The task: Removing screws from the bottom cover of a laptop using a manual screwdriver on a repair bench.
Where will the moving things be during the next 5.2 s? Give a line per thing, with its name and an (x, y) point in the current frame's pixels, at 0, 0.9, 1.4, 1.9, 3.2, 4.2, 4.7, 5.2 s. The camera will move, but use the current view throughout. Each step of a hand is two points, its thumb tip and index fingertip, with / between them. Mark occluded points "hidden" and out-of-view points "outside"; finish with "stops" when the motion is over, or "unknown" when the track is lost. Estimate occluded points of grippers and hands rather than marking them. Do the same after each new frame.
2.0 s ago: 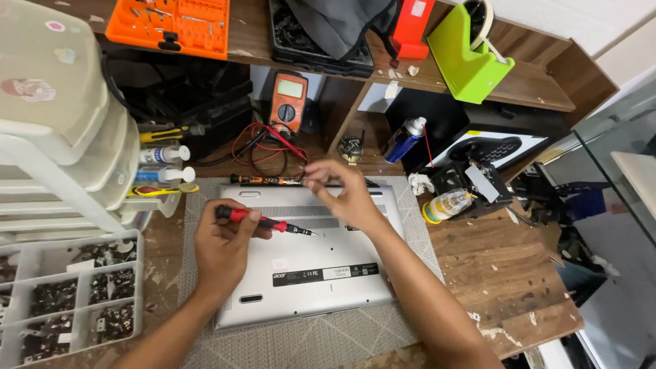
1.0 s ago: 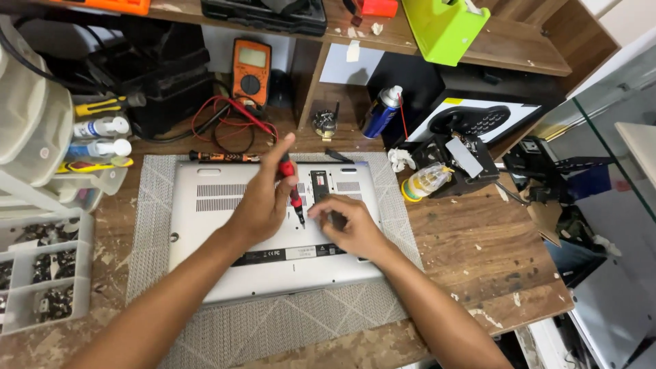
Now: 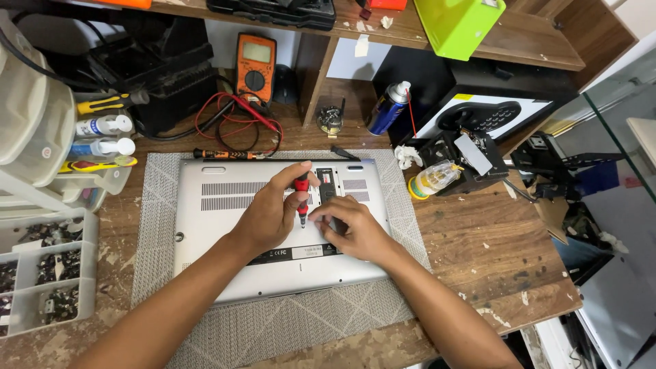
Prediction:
red and black screwdriver: (302, 197) (325, 213) (328, 220) (315, 206) (320, 208) stops
left hand: (306, 195)/(310, 160) (326, 216)/(343, 208) (336, 224)/(341, 216) (331, 214)/(327, 194) (320, 213)/(334, 197) (323, 216)/(327, 192) (320, 214)/(328, 185) (318, 214)/(334, 183)
right hand: (320, 226)/(310, 220) (308, 238)/(313, 227) (309, 234)/(309, 228) stops

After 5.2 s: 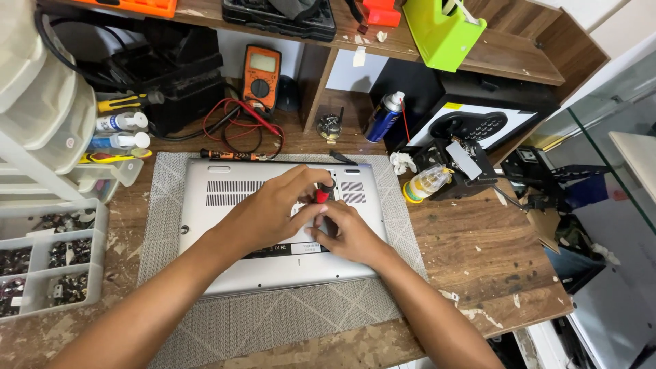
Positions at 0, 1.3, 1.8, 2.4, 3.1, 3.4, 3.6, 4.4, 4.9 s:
red and black screwdriver: (321, 199) (319, 205) (316, 199) (312, 200) (313, 199) (317, 194) (313, 195) (306, 197) (314, 200)
left hand: (317, 208)/(332, 178) (321, 211)/(329, 190) (319, 207)/(325, 185) (321, 211)/(318, 189) (322, 211)/(320, 186) (316, 206)/(324, 183) (318, 202)/(319, 183) (316, 202)/(304, 184) (314, 201)/(312, 191)

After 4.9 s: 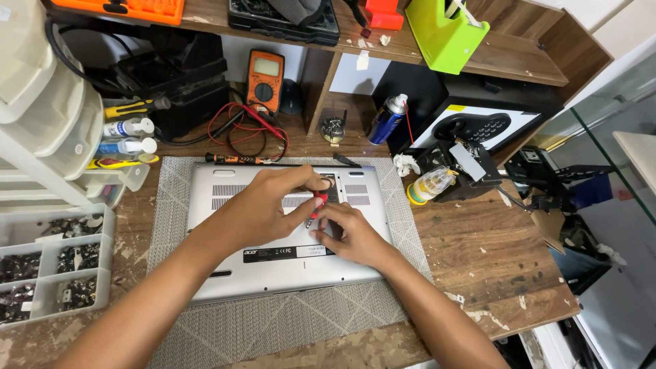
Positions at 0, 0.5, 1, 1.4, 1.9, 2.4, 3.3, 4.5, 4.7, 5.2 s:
left hand: (319, 204)/(317, 194) (322, 206)/(314, 193) (324, 216)/(314, 203) (329, 220)/(319, 212) (321, 212)/(307, 202) (319, 211)/(323, 184) (315, 216)/(323, 184) (316, 213)/(333, 183) (316, 211)/(328, 182) (322, 217)/(337, 195)

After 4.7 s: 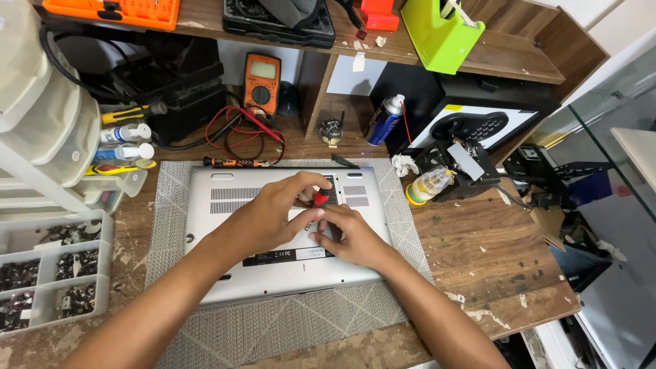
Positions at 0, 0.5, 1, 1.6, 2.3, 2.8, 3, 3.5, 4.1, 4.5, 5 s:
red and black screwdriver: (319, 201) (322, 208) (325, 209) (319, 204) (328, 209) (323, 207) (318, 203) (316, 204) (316, 203) (286, 189) (288, 191)
left hand: (314, 214)/(326, 184) (320, 220)/(335, 197) (319, 217)/(338, 193) (320, 216)/(328, 189) (323, 221)/(339, 194) (320, 218)/(336, 190) (319, 220)/(323, 188) (320, 216)/(325, 184) (314, 213)/(325, 181) (289, 185)/(266, 148) (292, 187)/(268, 153)
right hand: (315, 236)/(312, 228) (315, 237)/(314, 229) (317, 239)/(312, 228) (316, 236)/(310, 227) (314, 237)/(314, 229) (314, 238)/(315, 230) (315, 238)/(311, 229) (315, 237)/(313, 230) (315, 237)/(311, 227) (315, 237)/(303, 221) (316, 238)/(306, 209)

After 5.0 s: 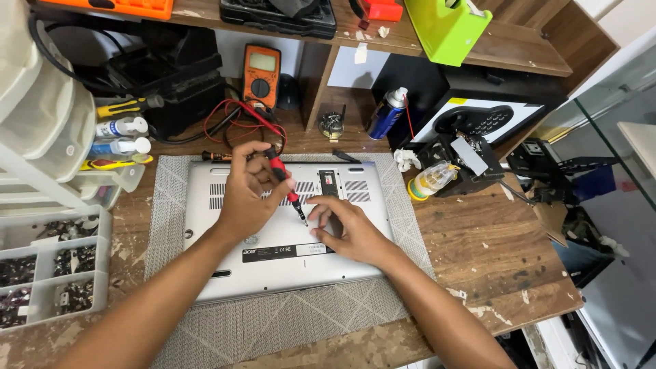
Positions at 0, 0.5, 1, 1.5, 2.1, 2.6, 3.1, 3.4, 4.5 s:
red and black screwdriver: (288, 187) (282, 182) (288, 187) (289, 187) (288, 188) (284, 185) (283, 183) (288, 188) (310, 197)
left hand: (293, 183)/(267, 147) (284, 176)/(257, 141) (293, 186)/(270, 150) (294, 187)/(270, 151) (294, 187)/(270, 152) (289, 182)/(261, 146) (287, 179)/(259, 143) (294, 189)/(270, 153) (308, 202)/(315, 162)

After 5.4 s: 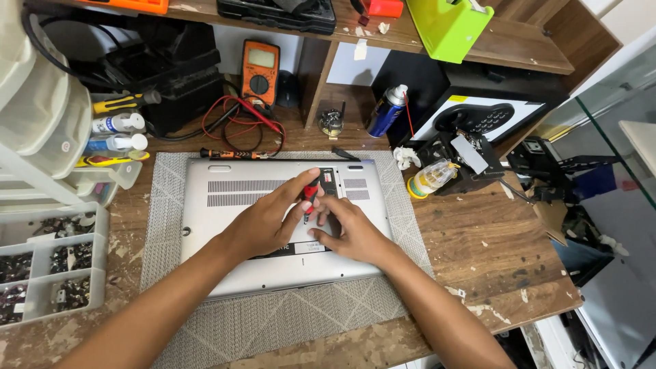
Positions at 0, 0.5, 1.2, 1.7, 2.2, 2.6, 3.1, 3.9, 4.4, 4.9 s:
red and black screwdriver: (310, 197) (309, 199) (309, 200) (318, 206) (315, 208) (315, 197) (316, 205) (304, 185) (293, 187) (271, 176)
left hand: (305, 205)/(317, 168) (305, 208)/(318, 173) (307, 209)/(318, 176) (312, 213)/(328, 187) (320, 219)/(323, 195) (314, 208)/(320, 185) (318, 216)/(323, 193) (303, 195)/(302, 158) (299, 194)/(278, 151) (274, 166)/(245, 131)
right hand: (316, 234)/(308, 208) (316, 234)/(312, 210) (315, 235)/(312, 211) (317, 235)/(314, 213) (315, 233)/(311, 212) (313, 235)/(311, 213) (316, 234)/(312, 211) (314, 233)/(305, 203) (313, 234)/(304, 203) (310, 231)/(295, 206)

